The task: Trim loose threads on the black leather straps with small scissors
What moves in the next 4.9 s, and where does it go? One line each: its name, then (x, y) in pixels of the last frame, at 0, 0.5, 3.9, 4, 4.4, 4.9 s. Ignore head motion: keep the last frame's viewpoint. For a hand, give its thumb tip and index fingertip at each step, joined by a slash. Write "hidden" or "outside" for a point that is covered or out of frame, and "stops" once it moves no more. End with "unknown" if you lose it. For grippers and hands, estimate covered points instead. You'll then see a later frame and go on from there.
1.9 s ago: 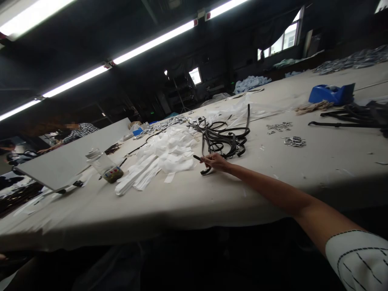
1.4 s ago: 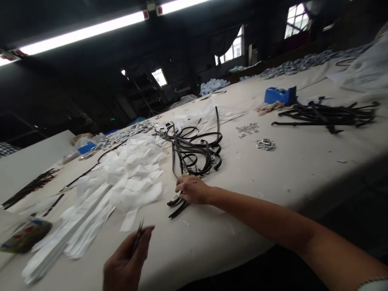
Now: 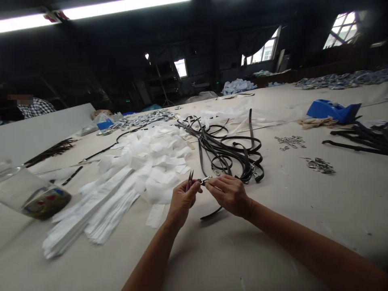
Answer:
small thread scissors: (189, 181) (200, 188) hidden (194, 190) (179, 194) (212, 207)
black leather strap with metal clasp: (206, 183) (210, 188) (210, 195) (204, 194) (208, 184) (206, 188)
left hand: (201, 181)/(200, 188) (206, 188)/(205, 188) unknown
right hand: (210, 187)/(205, 187) (211, 192)/(210, 196) (215, 215)/(200, 214) (202, 199)/(193, 200) (206, 182)/(204, 194) (204, 187)/(210, 201)

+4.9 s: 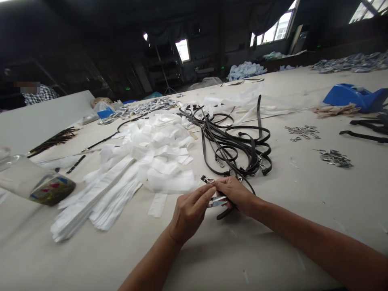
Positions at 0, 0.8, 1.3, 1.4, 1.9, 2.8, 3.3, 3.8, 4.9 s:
small thread scissors: (215, 201) (202, 185) (195, 183) (195, 183) (194, 185) (195, 184) (196, 189) (200, 187) (192, 182)
left hand: (206, 199)/(218, 190) (199, 188)/(205, 177) (202, 183)/(204, 179) (202, 183)/(204, 180) (202, 184)/(204, 180) (204, 185)/(204, 179) (202, 187)/(207, 182) (207, 191)/(207, 195) (200, 182)/(203, 184)
right hand: (208, 180)/(214, 195) (205, 186)/(205, 195) (203, 187)/(208, 189) (204, 187)/(204, 179) (205, 187)/(197, 182) (205, 193)/(200, 184) (207, 192)/(204, 189) (207, 192)/(209, 193) (212, 183)/(209, 178)

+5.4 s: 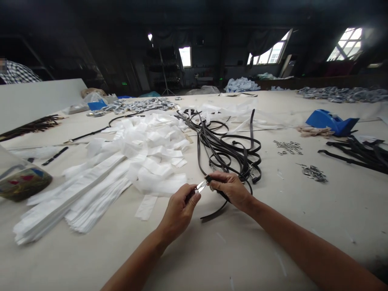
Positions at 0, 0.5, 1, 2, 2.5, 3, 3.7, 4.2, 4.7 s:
small thread scissors: (199, 188) (199, 188) (198, 190) (202, 192) (200, 194) (199, 197) (193, 191) stops
black leather strap with metal clasp: (211, 179) (210, 181) (210, 183) hidden hidden hidden (201, 197) (200, 191) (200, 190)

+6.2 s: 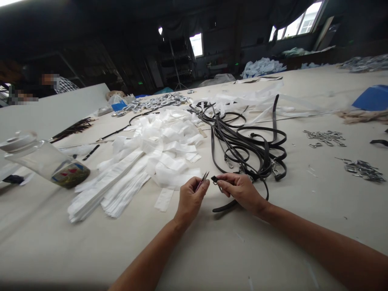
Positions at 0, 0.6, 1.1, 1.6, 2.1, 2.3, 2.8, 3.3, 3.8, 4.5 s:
small thread scissors: (202, 181) (210, 184) (211, 184) (210, 183) (210, 184) stops
left hand: (210, 182)/(206, 190) (211, 187)/(214, 185) (213, 188)/(215, 186) (213, 188)/(215, 185) (213, 188)/(215, 186) (213, 188)/(215, 185) (214, 188)/(217, 185) stops

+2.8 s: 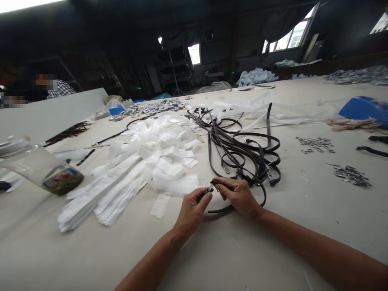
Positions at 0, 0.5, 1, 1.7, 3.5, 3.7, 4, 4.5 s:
small thread scissors: (205, 193) (206, 193) (206, 194) (206, 193) (215, 194) (209, 193) (207, 195) (206, 196)
black leather strap with metal clasp: (216, 184) (216, 185) (216, 186) (215, 187) hidden (212, 198) (213, 199) (215, 202)
left hand: (212, 193)/(214, 191) (213, 193)/(215, 193) (212, 193)/(214, 194) (213, 193)/(216, 193) (213, 205)/(209, 204) (210, 202)/(209, 204) (208, 200)/(211, 207) (213, 199)/(215, 208)

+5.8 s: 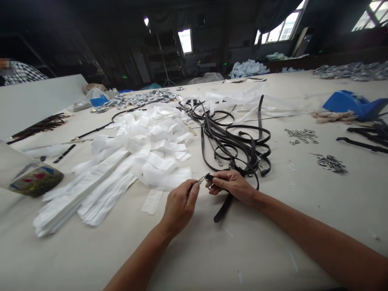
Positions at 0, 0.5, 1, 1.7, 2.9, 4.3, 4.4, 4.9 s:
small thread scissors: (198, 183) (198, 185) (199, 188) (197, 191) (199, 191) stops
black leather strap with metal clasp: (211, 179) (210, 179) (209, 182) (209, 185) stops
left hand: (197, 185)/(201, 185) (201, 189)/(201, 185) (203, 189)/(203, 187) (203, 189)/(205, 193) (204, 191)/(205, 191) (205, 189)/(206, 197) (204, 188)/(206, 196) (205, 191)/(204, 194)
right hand: (211, 180)/(207, 185) (211, 179)/(207, 184) (209, 184)/(206, 188) (209, 187)/(212, 195) (211, 190)/(217, 199) (216, 190)/(216, 197) (214, 188)/(214, 196) (209, 188)/(212, 196)

